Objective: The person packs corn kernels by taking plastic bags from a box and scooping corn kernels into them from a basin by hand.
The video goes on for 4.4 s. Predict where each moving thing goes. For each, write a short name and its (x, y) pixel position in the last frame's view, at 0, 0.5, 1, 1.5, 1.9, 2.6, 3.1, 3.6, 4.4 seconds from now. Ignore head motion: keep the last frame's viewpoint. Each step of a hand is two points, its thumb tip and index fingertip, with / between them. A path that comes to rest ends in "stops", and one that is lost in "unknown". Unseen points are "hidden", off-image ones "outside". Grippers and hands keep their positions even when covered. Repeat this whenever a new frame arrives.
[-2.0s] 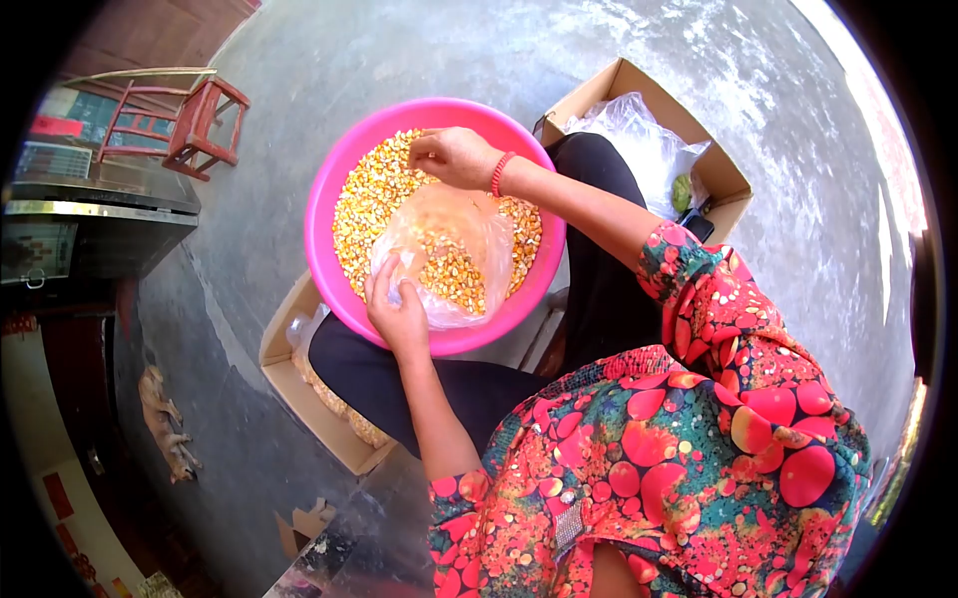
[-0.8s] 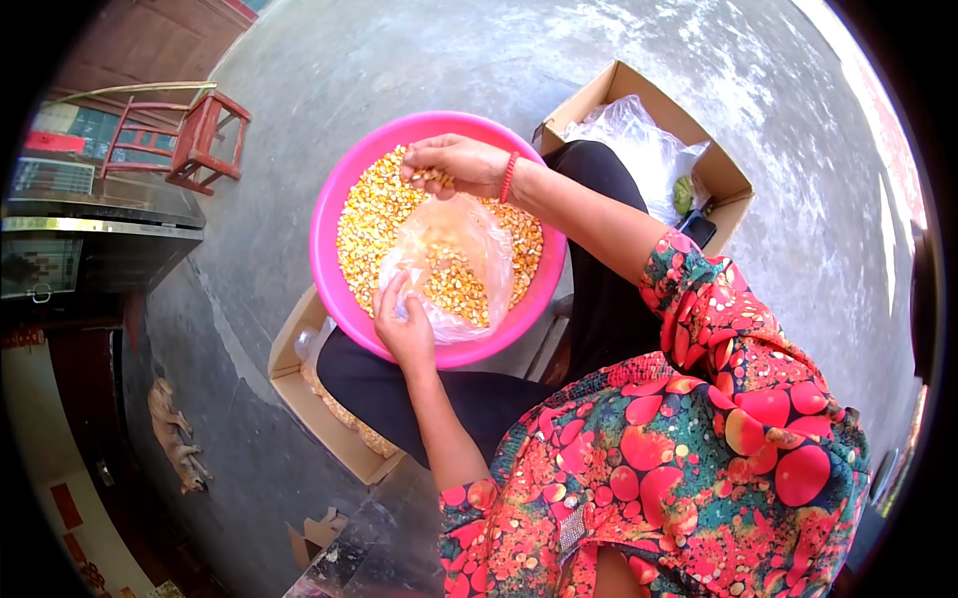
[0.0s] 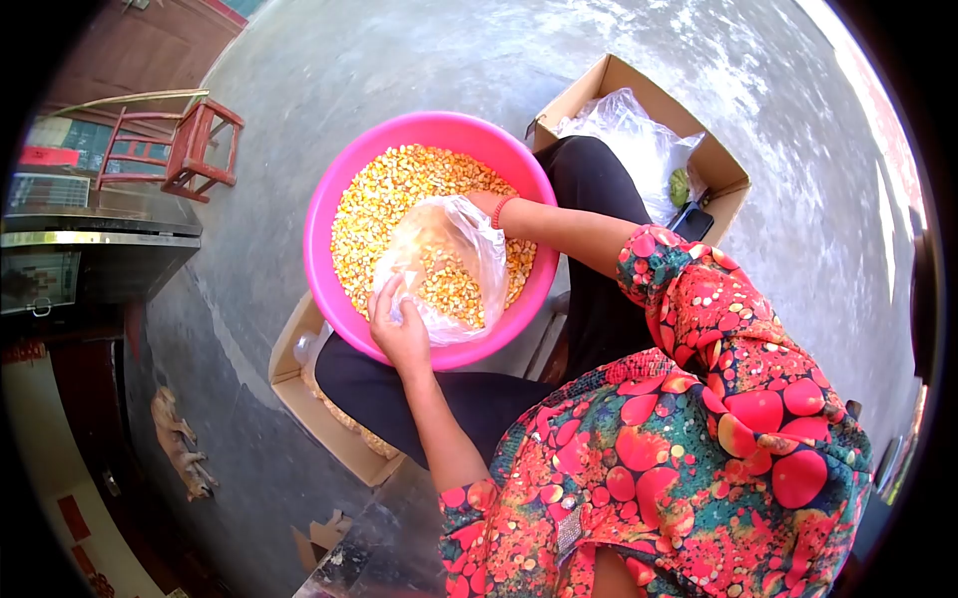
clear plastic bag with corn kernels: (440, 269) (441, 269) (447, 286) (442, 270) (442, 271) (446, 284) (444, 271) (444, 272) (447, 288)
right hand: (457, 228)/(455, 220) (437, 181)/(430, 189) (401, 268)/(405, 276) (448, 195)/(450, 189) (443, 217)/(441, 215) (400, 252)/(397, 267) (446, 200)/(449, 191) (431, 180)/(428, 193) (408, 269)/(407, 273)

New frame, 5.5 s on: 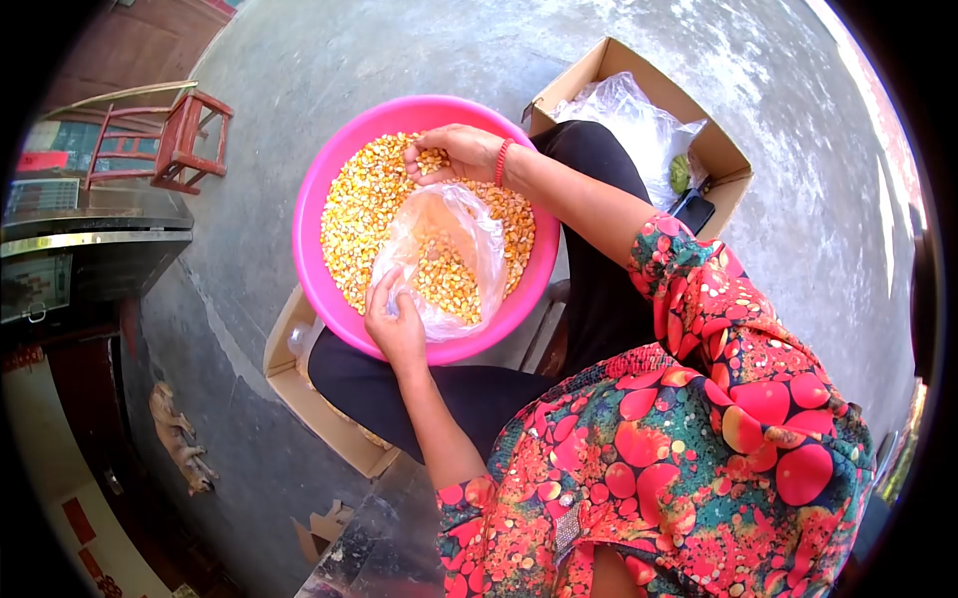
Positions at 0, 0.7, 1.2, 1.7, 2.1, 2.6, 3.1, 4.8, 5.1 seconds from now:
right hand: (417, 144)/(408, 162) (412, 164)/(412, 165) (439, 220)/(435, 224) (419, 155)/(410, 167) (384, 240)/(379, 257) (437, 209)/(432, 202) (423, 155)/(416, 170) (424, 152)/(419, 168) (428, 151)/(424, 165)

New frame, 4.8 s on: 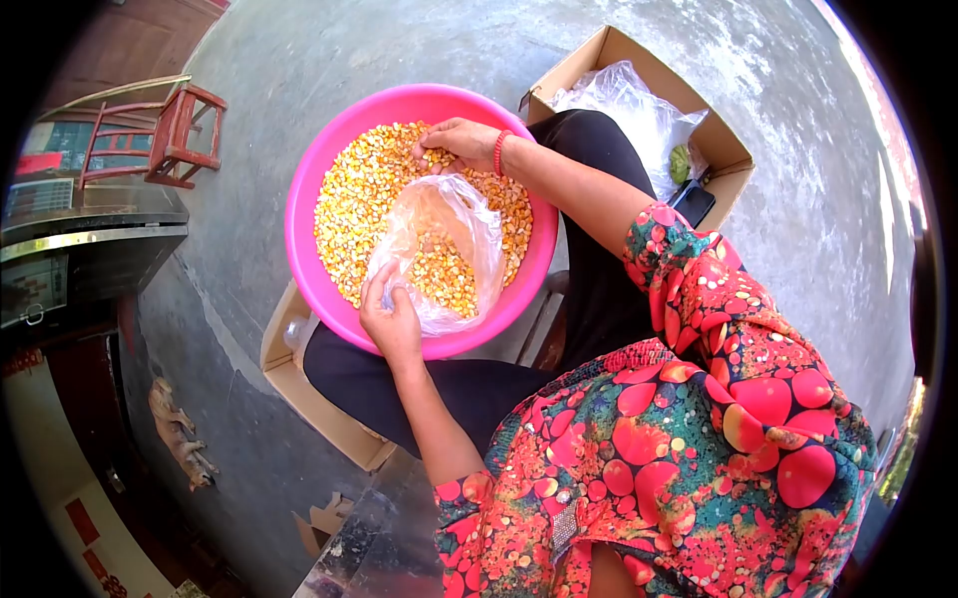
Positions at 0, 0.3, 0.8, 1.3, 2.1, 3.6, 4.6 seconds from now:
clear plastic bag with corn kernels: (437, 256) (436, 254) (436, 263) (433, 243) (409, 202) (436, 202) hidden
left hand: (394, 291)/(394, 264) (392, 289)/(390, 263) (391, 281)/(384, 258) (376, 267)/(364, 247) (378, 219)/(342, 197) (396, 236)/(363, 205) unknown
right hand: (418, 141)/(413, 157) (422, 140)/(418, 154) (405, 247)/(385, 239) (458, 188)/(451, 195) (446, 224)/(429, 217) (416, 191)/(414, 191) (441, 277)/(447, 288)

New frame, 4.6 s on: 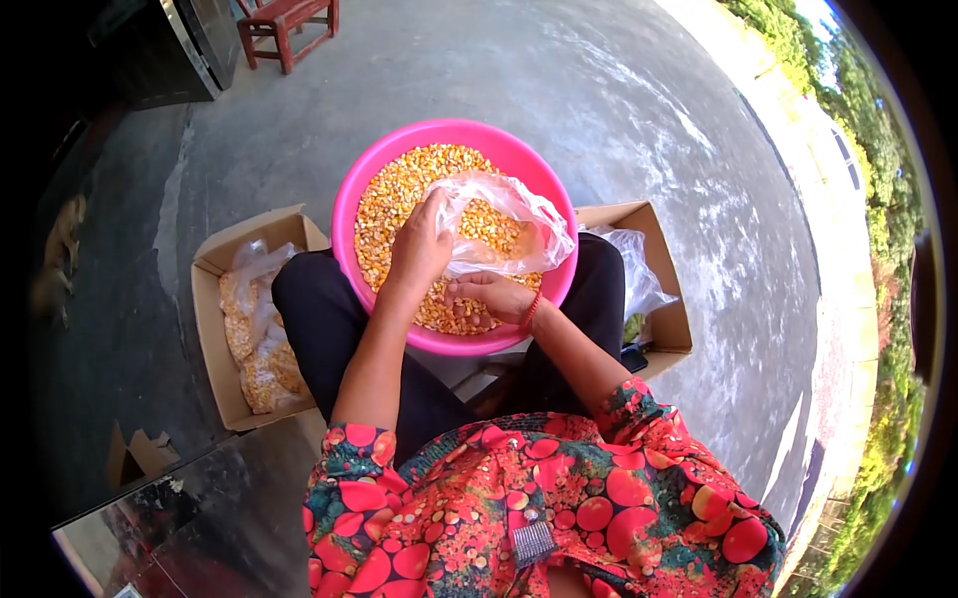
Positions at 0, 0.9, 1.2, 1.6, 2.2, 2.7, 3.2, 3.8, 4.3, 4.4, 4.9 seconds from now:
right hand: (451, 289)/(448, 301) (454, 307)/(447, 301) (453, 314)/(455, 306) (454, 287)/(449, 303) (506, 202)/(496, 205) (439, 306)/(442, 293) (449, 294)/(449, 305) (503, 205)/(492, 209) (464, 307)/(464, 299) (458, 311)/(460, 300) (457, 290)/(455, 304)

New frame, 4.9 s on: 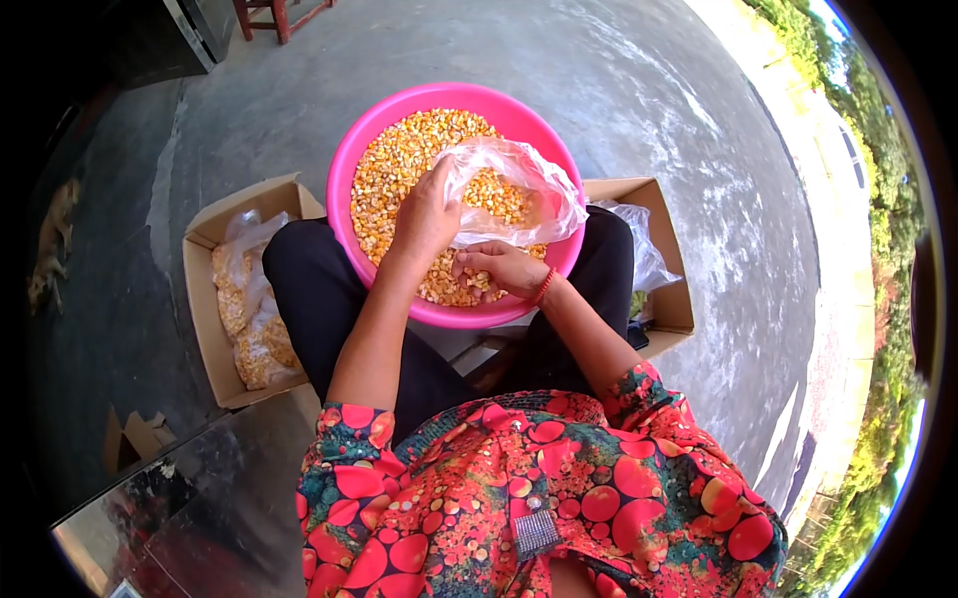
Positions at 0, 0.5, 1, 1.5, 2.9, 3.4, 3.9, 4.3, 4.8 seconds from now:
right hand: (459, 258)/(456, 273) (531, 162)/(510, 167) (448, 273)/(438, 257) (452, 261)/(448, 269) (443, 284)/(444, 282) (492, 224)/(483, 233) (535, 519)/(488, 495) (554, 579)/(520, 559) (477, 584)/(471, 572)

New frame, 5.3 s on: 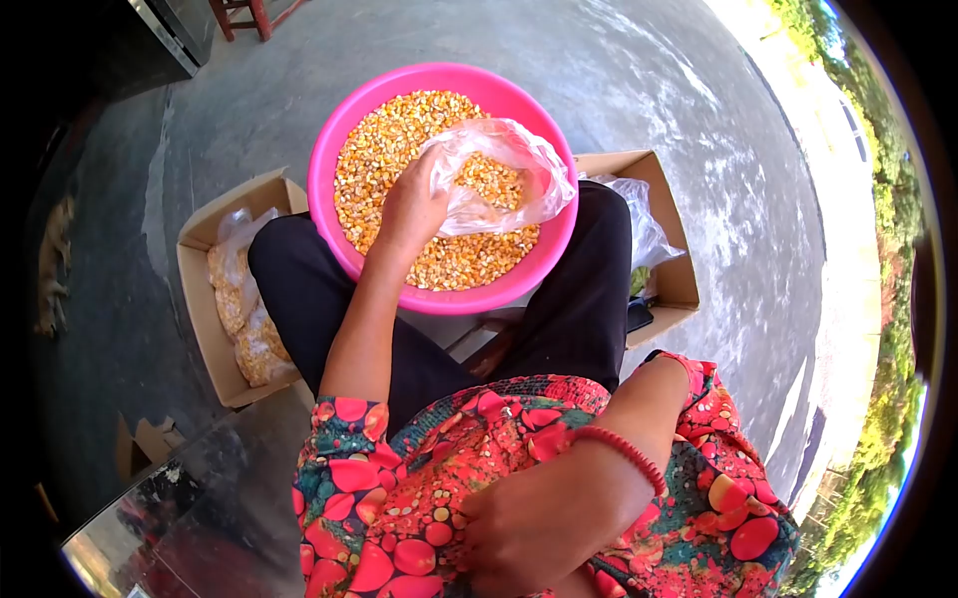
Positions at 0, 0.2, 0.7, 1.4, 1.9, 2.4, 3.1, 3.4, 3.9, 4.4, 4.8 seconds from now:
clear plastic bag with corn kernels: (495, 176) (498, 176) (497, 177) (500, 172) (499, 170) (500, 169) (500, 155) (503, 163) (503, 164) (495, 164) (502, 159)
left hand: (438, 188)/(436, 144) (439, 188)/(437, 145) (437, 187)/(435, 144) (452, 181)/(446, 135) (460, 178)/(447, 129) (456, 178)/(444, 131) (456, 180)/(450, 129) stops
right hand: (513, 566)/(497, 560) (479, 586)/(457, 579) outside/(453, 579) (437, 292)/(428, 287) (449, 258)/(452, 253) (444, 253)/(448, 267) (480, 208)/(472, 219) (451, 236)/(446, 227) (445, 244)/(443, 254) (510, 144)/(495, 150) (472, 237)/(460, 240)

